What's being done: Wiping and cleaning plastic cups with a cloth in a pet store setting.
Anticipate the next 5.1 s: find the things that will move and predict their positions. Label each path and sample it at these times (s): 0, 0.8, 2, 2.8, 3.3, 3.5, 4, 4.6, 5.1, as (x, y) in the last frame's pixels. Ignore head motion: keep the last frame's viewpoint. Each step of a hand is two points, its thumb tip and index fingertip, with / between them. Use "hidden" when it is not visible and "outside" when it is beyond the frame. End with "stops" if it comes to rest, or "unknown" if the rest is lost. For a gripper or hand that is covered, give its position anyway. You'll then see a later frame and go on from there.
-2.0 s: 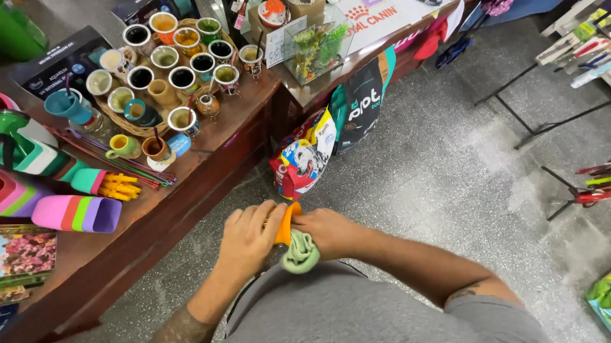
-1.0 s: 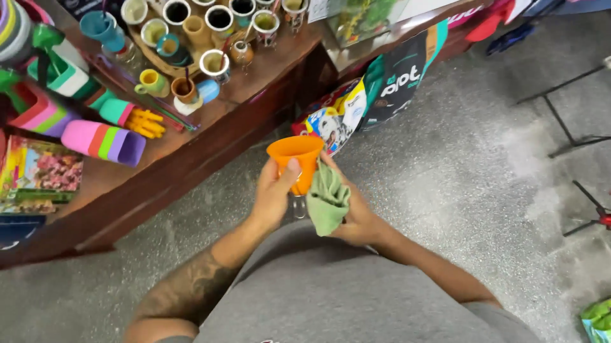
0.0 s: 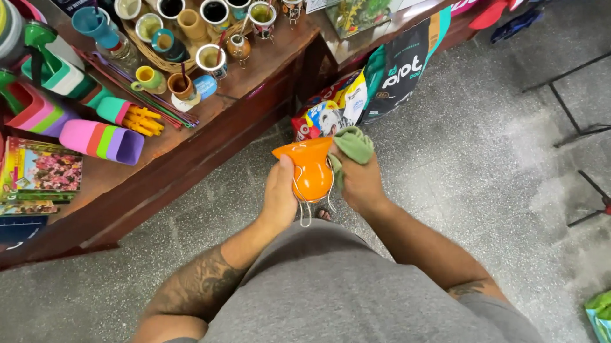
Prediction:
orange flared plastic cup with wire stand: (307, 170) (302, 178) (305, 175) (312, 182) (299, 167) (304, 158) (292, 167) (281, 171) (288, 178)
green cloth: (350, 150) (336, 157) (361, 165) (362, 174) (346, 162) (343, 168) (333, 172) (319, 147) (351, 131)
left hand: (284, 157)/(312, 169) (295, 162)/(307, 167) (293, 192)/(332, 177) (325, 217)/(335, 173) (305, 174)/(307, 151) (313, 180)/(303, 138) (330, 206)/(292, 128) (293, 192)/(287, 132) (292, 194)/(280, 146)
right hand: (328, 149)/(335, 145) (317, 159)/(326, 141) (336, 177)/(332, 151) (338, 183)/(339, 161) (329, 188)/(357, 133) (310, 193)/(321, 157) (288, 221)/(298, 165) (315, 154)/(296, 161) (362, 111)/(342, 117)

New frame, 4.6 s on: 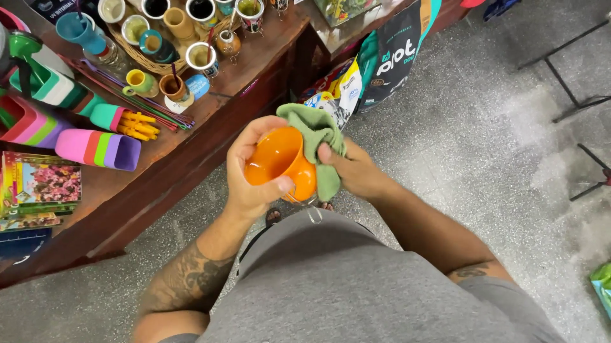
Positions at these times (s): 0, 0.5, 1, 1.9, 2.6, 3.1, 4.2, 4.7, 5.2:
orange flared plastic cup with wire stand: (282, 165) (289, 171) (283, 148) (234, 159) (180, 167) (177, 148) (266, 18) (283, 0) (280, 13)
green cloth: (318, 138) (349, 119) (366, 192) (254, 216) (201, 210) (183, 190) (312, 47) (313, 43) (308, 49)
left hand: (295, 185)/(285, 125) (295, 187)/(278, 140) (249, 130)/(275, 119) (223, 151)/(221, 139) (180, 156)/(172, 147) (184, 141)/(173, 131) (291, 37)/(246, 1) (307, 23)/outside (304, 35)/outside
right hand: (315, 145)/(296, 154) (359, 98)/(339, 106) (313, 172)/(325, 186) (247, 201)/(237, 176) (199, 210)/(193, 208) (179, 175)/(171, 159) (304, 63)/(296, 47) (314, 41)/(301, 45) (307, 49)/(298, 70)

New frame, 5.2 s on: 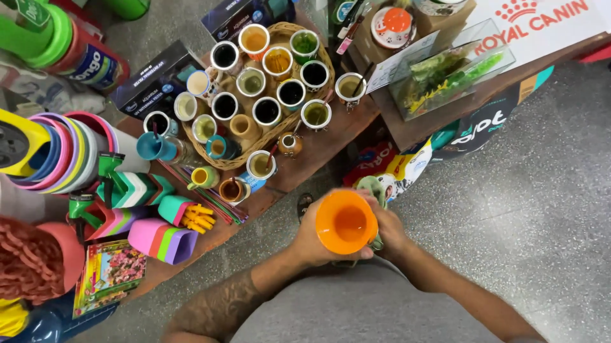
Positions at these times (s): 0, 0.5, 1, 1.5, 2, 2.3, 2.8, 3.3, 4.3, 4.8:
orange flared plastic cup with wire stand: (346, 222) (339, 243) (344, 253) (340, 259) (348, 269) (353, 256) (337, 237) (355, 253) (338, 230) (346, 251)
green cloth: (373, 192) (339, 187) (344, 197) (340, 207) (349, 214) (366, 210) (370, 221) (357, 229) (388, 217) (370, 225)
left hand: (370, 258)/(364, 195) (361, 256)/(360, 214) (362, 273)/(362, 225) (365, 280)/(360, 234) (378, 297)/(370, 244) (376, 291)/(333, 213) (365, 256)/(348, 228) (367, 262)/(360, 227) (358, 243)/(342, 212) (361, 273)/(353, 234)
right hand: (372, 196)/(358, 211) (348, 195)/(339, 212) (343, 205)/(334, 218) (339, 216)/(331, 227) (343, 222)/(333, 229) (358, 221)/(354, 231) (391, 197)/(351, 196) (349, 236)/(356, 218) (374, 225)/(383, 211) (353, 231)/(369, 214)

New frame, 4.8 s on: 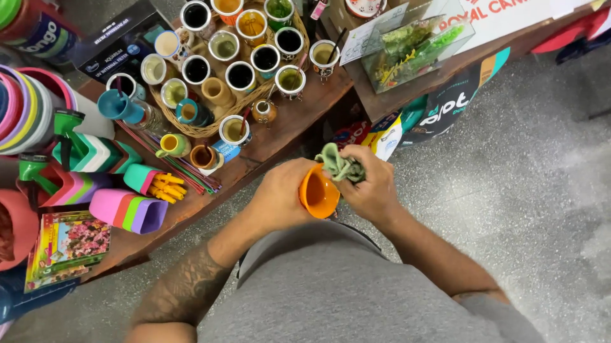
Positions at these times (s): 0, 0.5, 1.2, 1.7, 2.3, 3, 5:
orange flared plastic cup with wire stand: (318, 192) (311, 175) (340, 170) (350, 195) (314, 163) (280, 80) hidden
green cloth: (341, 165) (327, 185) (348, 194) (376, 178) (334, 149) (374, 167) (364, 204)
left hand: (332, 214)/(324, 176) (331, 195)/(321, 159) (336, 167)/(336, 152) (363, 211)/(354, 179) (322, 192)/(322, 166) (306, 111)/(309, 75) unknown
right hand: (324, 172)/(340, 155) (333, 201)/(325, 175) (336, 197)/(343, 194) (366, 179)/(368, 161) (320, 153)/(333, 144) (399, 134)/(365, 136) (381, 186)/(374, 187)

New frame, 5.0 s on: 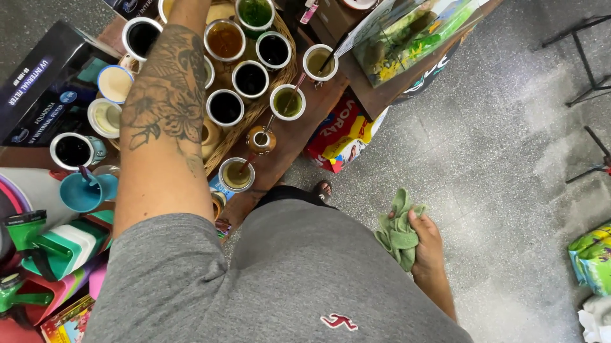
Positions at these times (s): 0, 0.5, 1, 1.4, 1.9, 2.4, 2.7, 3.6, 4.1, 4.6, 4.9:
green cloth: (398, 232) (397, 229) (400, 231) (399, 230) (399, 230) (400, 228) (398, 227) (390, 218) (401, 224) (409, 239) (407, 244)
orange cup with silver rim: (166, 10) (166, 10) (166, 10) (166, 10) (166, 10) (201, 8) (198, 13) (260, 217) (363, 259) (408, 297) (416, 312)
right hand: (413, 214)/(403, 210) (411, 212)/(401, 208) (413, 215)/(404, 211) (412, 214)/(404, 209) (412, 214)/(404, 210) (409, 211)/(402, 209) (405, 210)/(399, 207) (405, 221)/(391, 194) (407, 230)/(404, 193) (420, 248)/(407, 211) (417, 251)/(401, 218)

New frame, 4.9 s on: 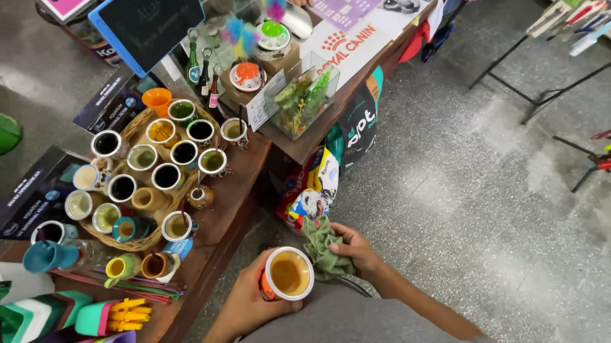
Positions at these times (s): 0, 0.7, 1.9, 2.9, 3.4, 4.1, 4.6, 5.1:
green cloth: (326, 248) (296, 315) outside outside outside outside outside outside
orange cup with silver rim: (285, 274) outside outside outside outside outside outside outside
left hand: (304, 307)/(293, 255) outside/(249, 332) outside outside outside outside outside outside
right hand: (330, 249)/(319, 228) (304, 304)/(283, 287) outside outside/(418, 334) outside outside outside outside

